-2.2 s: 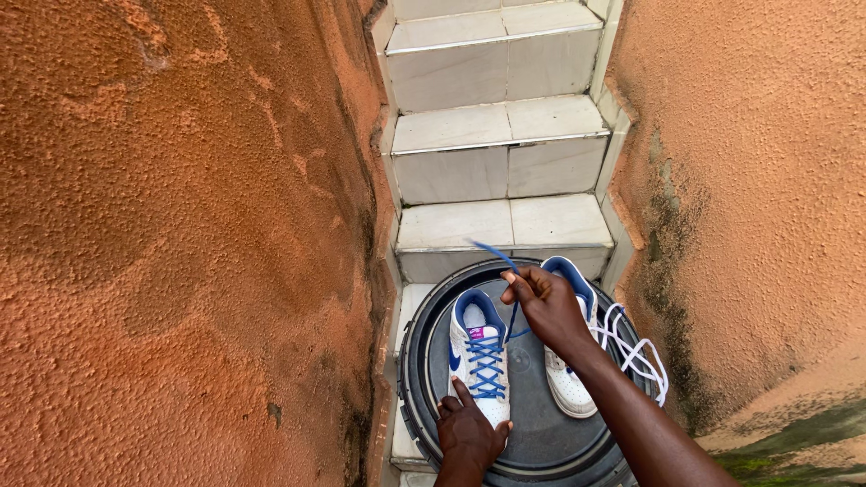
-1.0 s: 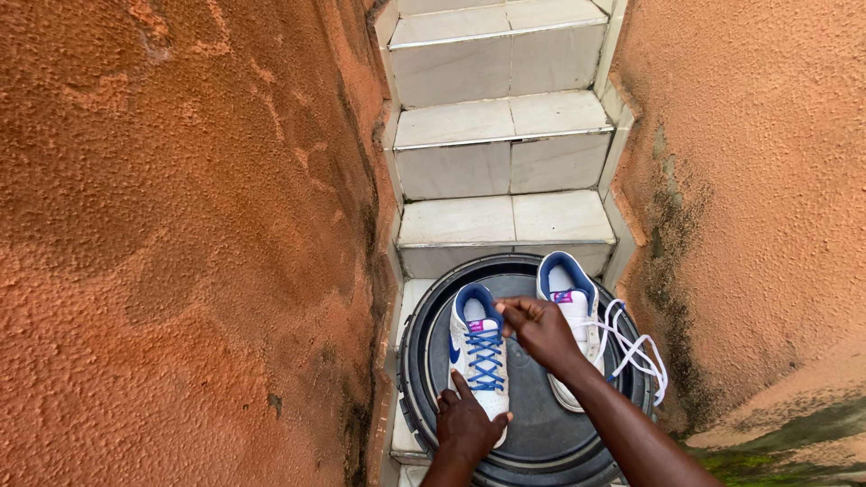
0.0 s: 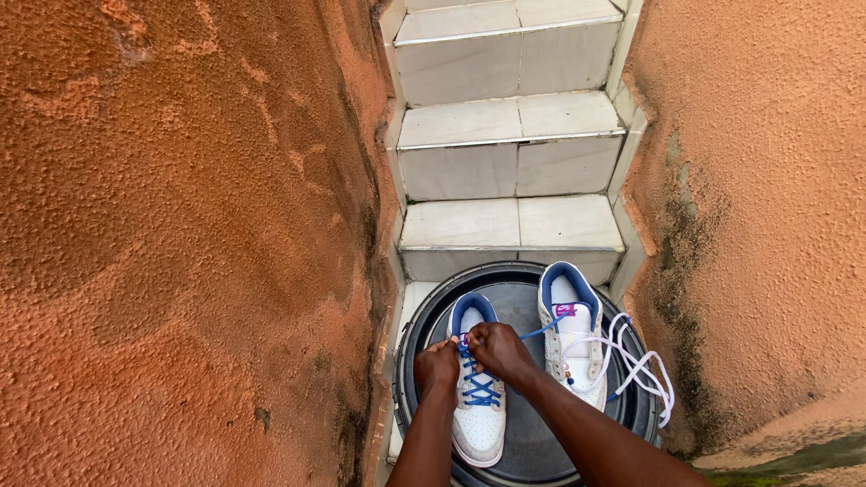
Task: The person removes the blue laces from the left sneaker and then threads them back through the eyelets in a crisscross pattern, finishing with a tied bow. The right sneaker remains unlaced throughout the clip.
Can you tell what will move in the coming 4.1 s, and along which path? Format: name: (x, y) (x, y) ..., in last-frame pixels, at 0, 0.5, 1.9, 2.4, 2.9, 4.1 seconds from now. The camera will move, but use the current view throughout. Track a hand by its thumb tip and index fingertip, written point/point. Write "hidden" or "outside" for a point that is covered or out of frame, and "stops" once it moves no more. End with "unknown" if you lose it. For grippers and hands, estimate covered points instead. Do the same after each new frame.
left hand: (455, 340)/(458, 347) (457, 340)/(457, 351) (449, 341)/(448, 352) (430, 349)/(440, 358) (424, 335)/(432, 338) (450, 336)/(453, 341)
right hand: (469, 342)/(467, 345) (472, 340)/(467, 343) (471, 341)/(466, 345) (517, 345)/(512, 356) (505, 346)/(504, 357) (504, 347)/(494, 362)

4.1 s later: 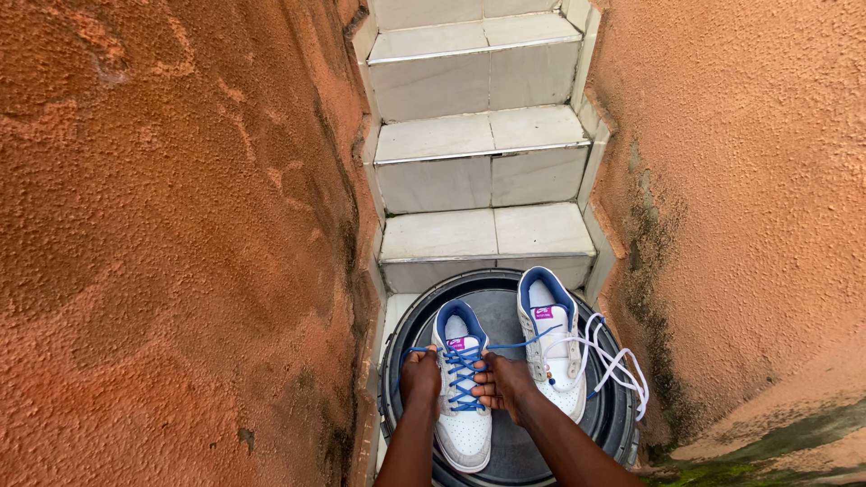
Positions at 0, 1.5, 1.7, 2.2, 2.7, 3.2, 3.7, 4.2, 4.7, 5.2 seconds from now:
right hand: (487, 354)/(478, 370) (451, 353)/(457, 364) (456, 340)/(461, 354) (494, 346)/(488, 353) (490, 352)/(486, 359) (475, 362)/(474, 358) (463, 355)/(467, 357) (454, 351)/(455, 357) (452, 346)/(459, 359) (461, 350)/(449, 334)

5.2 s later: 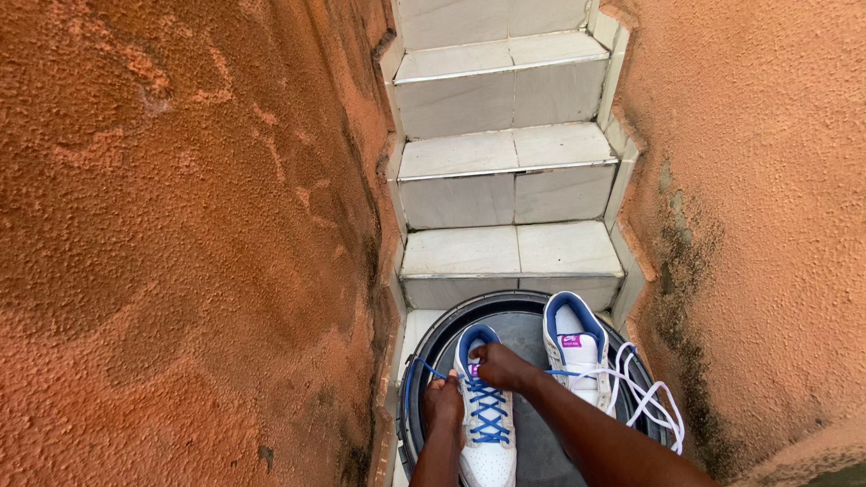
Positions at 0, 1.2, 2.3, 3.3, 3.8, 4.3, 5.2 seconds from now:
blue shoelace: (487, 405) (486, 398) (485, 398) (495, 399) (495, 402) (501, 394) (492, 405)
left hand: (451, 372)/(458, 388) (447, 371)/(454, 389) (453, 378)/(456, 378) (459, 381)/(465, 381) (458, 370)/(459, 378) (497, 368)/(498, 361) (485, 377)/(489, 371)
right hand: (481, 373)/(469, 355) (527, 371)/(519, 373) (518, 375)/(513, 373) (526, 381)/(523, 385) (525, 374)/(522, 379) (508, 368)/(507, 361) (489, 390)/(494, 389)

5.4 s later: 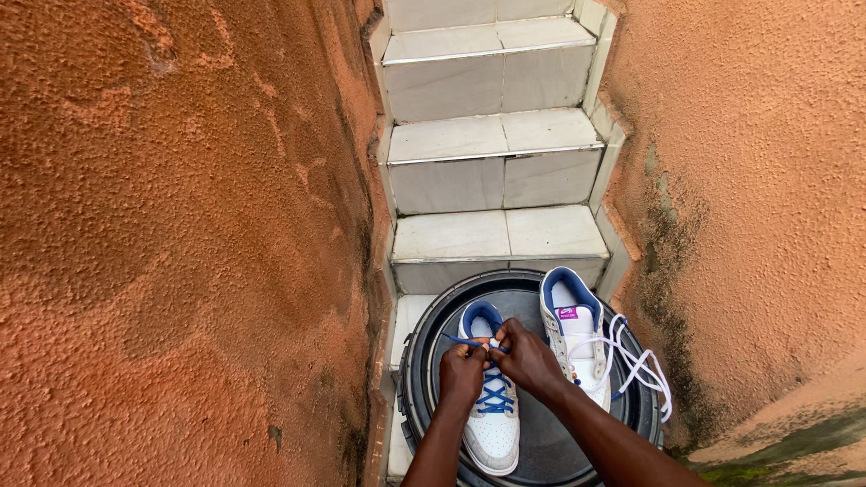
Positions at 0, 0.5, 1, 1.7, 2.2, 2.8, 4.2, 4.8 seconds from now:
left hand: (484, 347)/(488, 342) (477, 348)/(475, 345) (465, 351)/(469, 353) (473, 346)/(469, 354) (459, 346)/(471, 350) (491, 335)/(489, 339) (495, 356)/(494, 345) (488, 347)/(486, 335)
right hand: (491, 353)/(500, 340) (515, 334)/(515, 321) (545, 351)/(569, 346) (514, 332)/(513, 340) (525, 347)/(520, 346) (515, 338)/(514, 341) (503, 351)/(502, 347) (502, 351)/(497, 343)

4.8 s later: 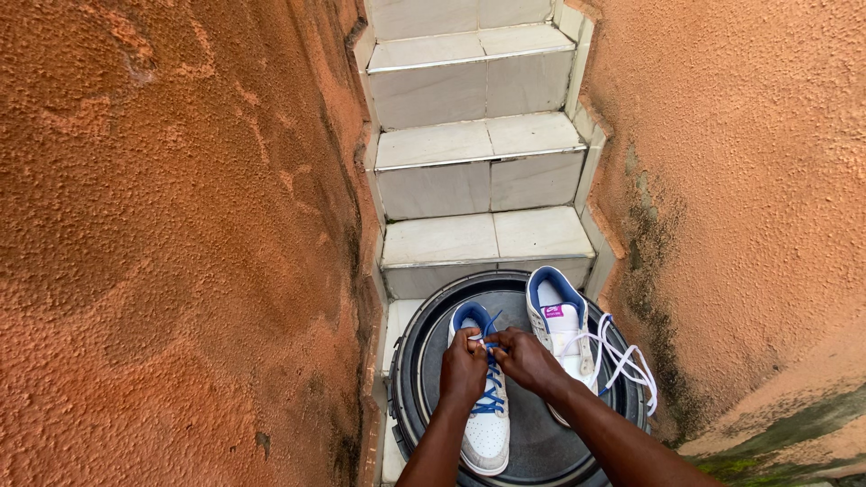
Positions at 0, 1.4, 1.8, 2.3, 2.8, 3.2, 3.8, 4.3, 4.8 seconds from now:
left hand: (479, 347)/(477, 335) (462, 357)/(459, 366) (467, 372)/(457, 375) (451, 362)/(448, 370) (446, 358)/(445, 366) (449, 351)/(449, 349) (459, 341)/(462, 337) (463, 329)/(468, 335) (474, 341)/(474, 332)
right hand: (493, 350)/(487, 342) (501, 348)/(502, 348) (504, 349)/(509, 350) (513, 346)/(509, 348) (519, 344)/(514, 344) (518, 355)/(512, 343) (508, 341)/(502, 343) (498, 343)/(492, 340) (492, 343)/(485, 347)

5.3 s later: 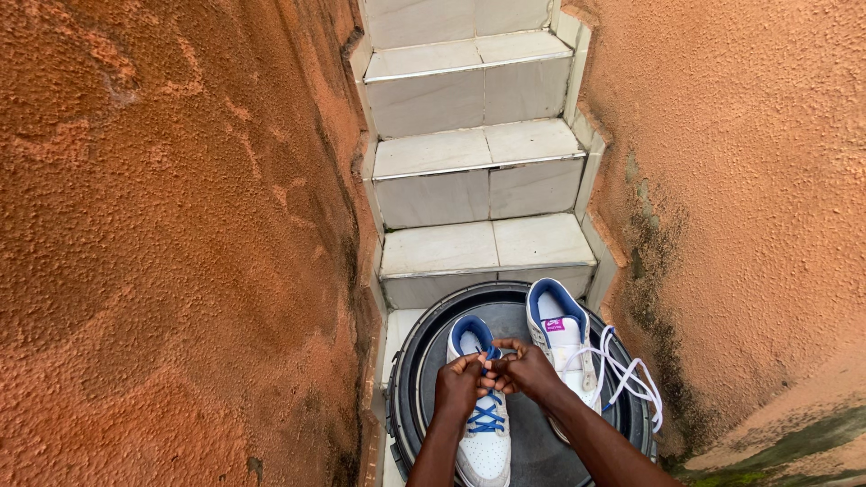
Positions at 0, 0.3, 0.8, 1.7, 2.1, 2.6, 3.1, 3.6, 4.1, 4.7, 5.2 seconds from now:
white sneaker with blue laces: (480, 403) (480, 403) (480, 403) (480, 403) (480, 403) (480, 403) (480, 403) (479, 396) (473, 390) (465, 394) (464, 389)
left hand: (480, 359)/(489, 360) (478, 356)/(475, 353) (489, 364)/(488, 357) (483, 362)/(481, 363) (485, 366)/(479, 372) (457, 382)/(450, 391) (445, 377)/(439, 388) (455, 387)/(444, 394) (471, 401)/(436, 388) (460, 399)/(432, 393) (471, 394)/(453, 387)
right hand: (492, 362)/(496, 350) (492, 361)/(489, 360) (493, 357)/(491, 355) (493, 349)/(491, 349) (492, 350)/(493, 355) (505, 351)/(502, 360) (512, 353)/(507, 358) (492, 367)/(507, 369) (488, 383)/(483, 372) (481, 391)/(481, 378) (541, 373)/(535, 372)

